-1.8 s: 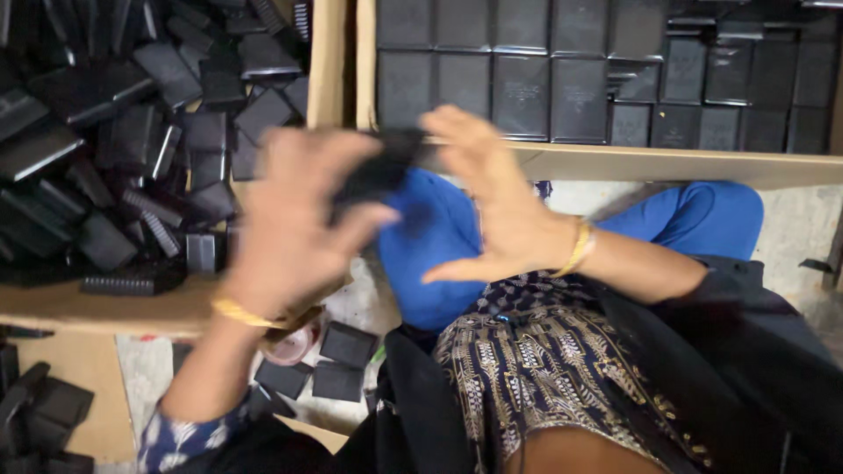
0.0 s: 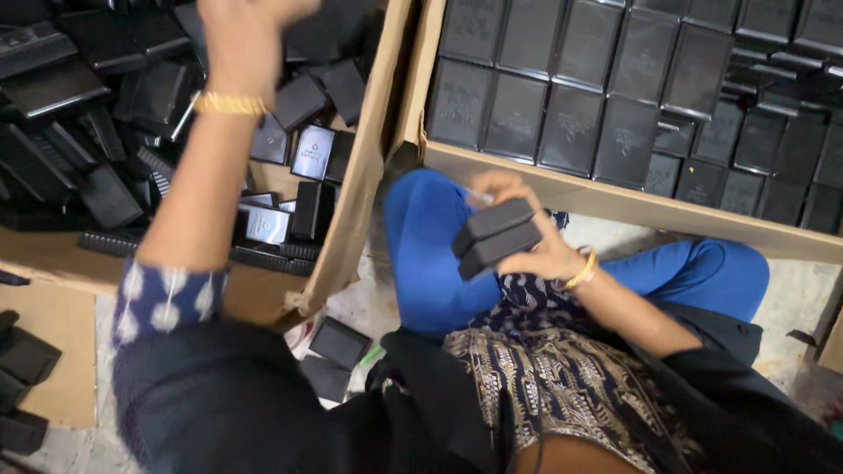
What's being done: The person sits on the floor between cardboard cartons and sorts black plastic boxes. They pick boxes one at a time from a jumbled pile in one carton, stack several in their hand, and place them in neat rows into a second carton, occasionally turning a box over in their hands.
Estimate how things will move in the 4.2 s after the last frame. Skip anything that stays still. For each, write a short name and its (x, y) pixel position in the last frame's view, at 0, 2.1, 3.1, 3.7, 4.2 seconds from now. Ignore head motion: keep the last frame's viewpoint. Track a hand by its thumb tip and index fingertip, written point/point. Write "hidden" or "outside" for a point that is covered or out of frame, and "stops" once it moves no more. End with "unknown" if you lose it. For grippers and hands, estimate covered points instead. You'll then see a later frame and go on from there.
stack of black plastic boxes: (497, 237) (450, 273) (562, 282) (686, 202) (678, 185)
left hand: (299, 1)/outside (299, 77)/(280, 49) (441, 277)/(434, 214) (446, 255)/(442, 237) (383, 276)/(366, 249)
right hand: (495, 272)/(490, 201) (457, 314)/(449, 228) (571, 339)/(661, 232) (731, 216)/(716, 177) (685, 154)/(672, 141)

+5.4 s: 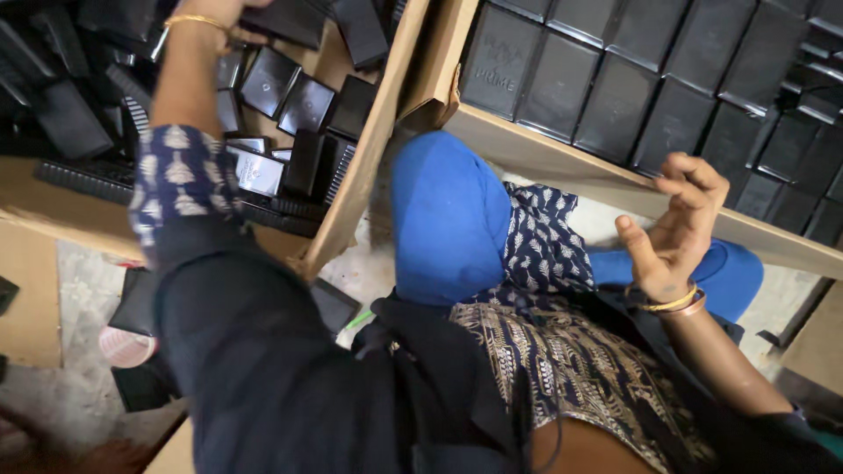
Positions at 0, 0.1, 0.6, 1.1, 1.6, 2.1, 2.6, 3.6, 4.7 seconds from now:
stack of black plastic boxes: hidden hidden hidden hidden hidden hidden hidden (302, 66) (421, 57)
black plastic box: hidden (276, 26) (285, 106) hidden hidden hidden hidden hidden hidden
right hand: (621, 217)/(660, 186) (621, 220)/(660, 186) (619, 223)/(656, 195) (623, 223)/(660, 199) (631, 223)/(665, 201) (627, 223)/(663, 199) (626, 219)/(661, 196) (638, 216)/(672, 195) (543, 261)/(674, 206)

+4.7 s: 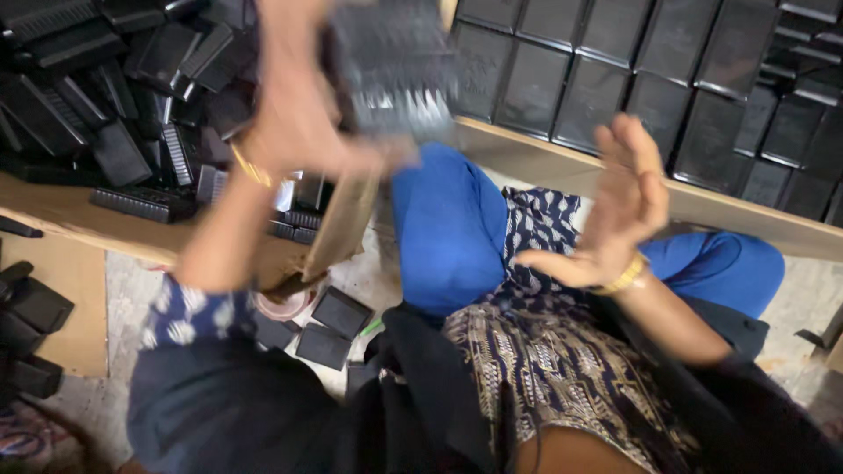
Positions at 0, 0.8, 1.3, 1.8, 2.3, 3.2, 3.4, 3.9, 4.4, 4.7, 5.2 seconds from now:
stack of black plastic boxes: (393, 68) (472, 229) (471, 232) (473, 237) (438, 240) (820, 244) (746, 199) (716, 180) hidden hidden hidden
left hand: (398, 142)/(346, 15) (337, 108)/(317, 76) (325, 169)/(316, 144) (434, 224)/(465, 199) (389, 184)/(403, 161) (452, 215)/(445, 192) (452, 224)/(447, 205) (399, 237)/(371, 204) (112, 100)/(67, 66) (144, 108)/(103, 74) (205, 128)/(166, 83)
right hand: (529, 254)/(642, 187) (469, 274)/(499, 172) (470, 271)/(486, 179) (465, 275)/(486, 180) (439, 288)/(450, 191) (828, 284)/outside (771, 226)/(752, 192) (709, 151)/(706, 147) (561, 188)/(587, 108) (550, 186)/(583, 111) (568, 180)/(597, 120)

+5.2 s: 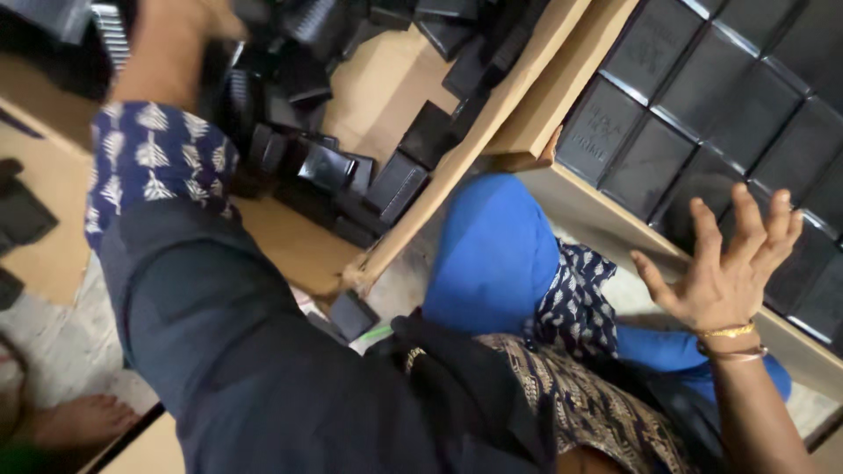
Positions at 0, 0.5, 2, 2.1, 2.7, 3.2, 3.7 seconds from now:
stack of black plastic boxes: hidden (451, 52) (644, 270) (640, 275) (542, 289) (511, 280) (598, 358)
left hand: (252, 75)/(222, 11) (497, 50)/(472, 24) (401, 112)/(406, 28) (406, 119)/(412, 22) (520, 323)/(520, 212) (469, 219)/(488, 192) (511, 310)/(545, 242)
right hand: (642, 259)/(699, 210) (624, 273)/(714, 203) (606, 304)/(626, 286) (599, 308)/(632, 278) (504, 327)/(560, 281) (485, 324)/(545, 239) (552, 404)/(614, 272)

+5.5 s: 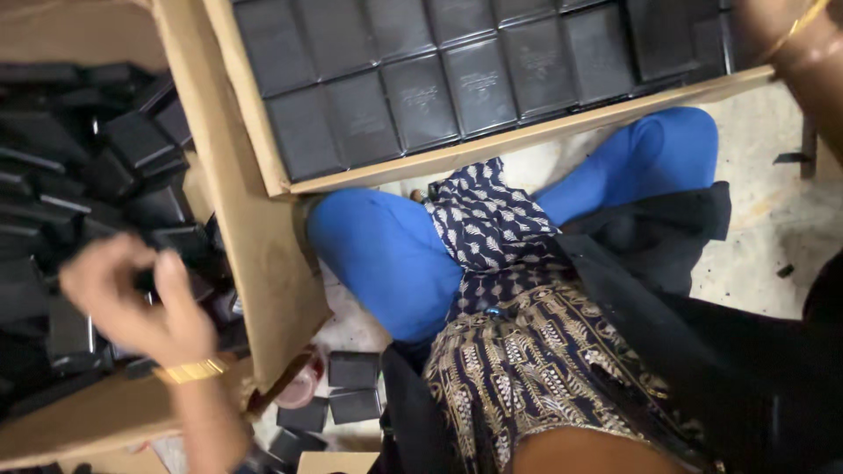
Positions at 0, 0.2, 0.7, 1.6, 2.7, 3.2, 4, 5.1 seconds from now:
stack of black plastic boxes: hidden hidden hidden hidden (394, 249) (426, 196) (422, 181) (408, 252)
left hand: (185, 252)/(146, 242) (216, 239)/(169, 218) (224, 297)/(224, 248) (220, 289)/(222, 268) (397, 267)/(367, 232) (366, 260)/(331, 246) (407, 272)/(353, 233) (177, 174)/(161, 156)

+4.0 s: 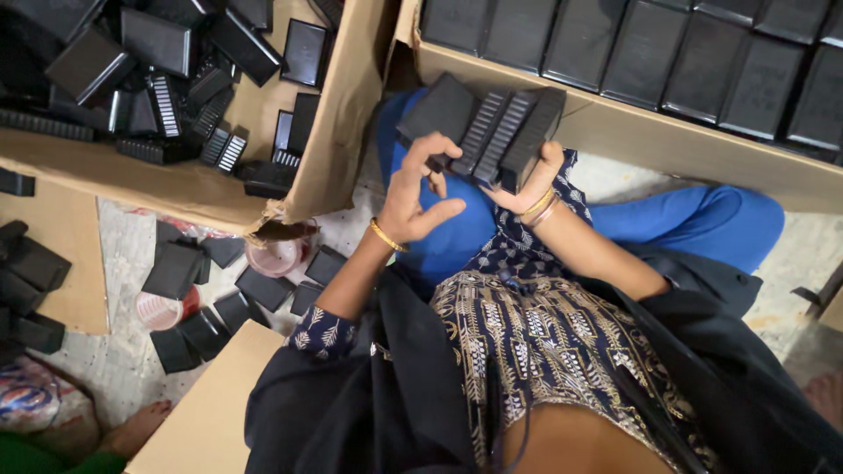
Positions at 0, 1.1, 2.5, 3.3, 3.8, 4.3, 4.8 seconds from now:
stack of black plastic boxes: (507, 136) (467, 187) (438, 186) hidden hidden hidden hidden
left hand: (460, 202)/(439, 139) (280, 3)/outside (404, 142)/(410, 115) (438, 168)/(432, 152) (404, 161)/(394, 139) (217, 100)/(146, 38) (256, 151)/(261, 90)
right hand: (547, 143)/(499, 121) (457, 239)/(509, 133) (439, 243)/(452, 125) unknown

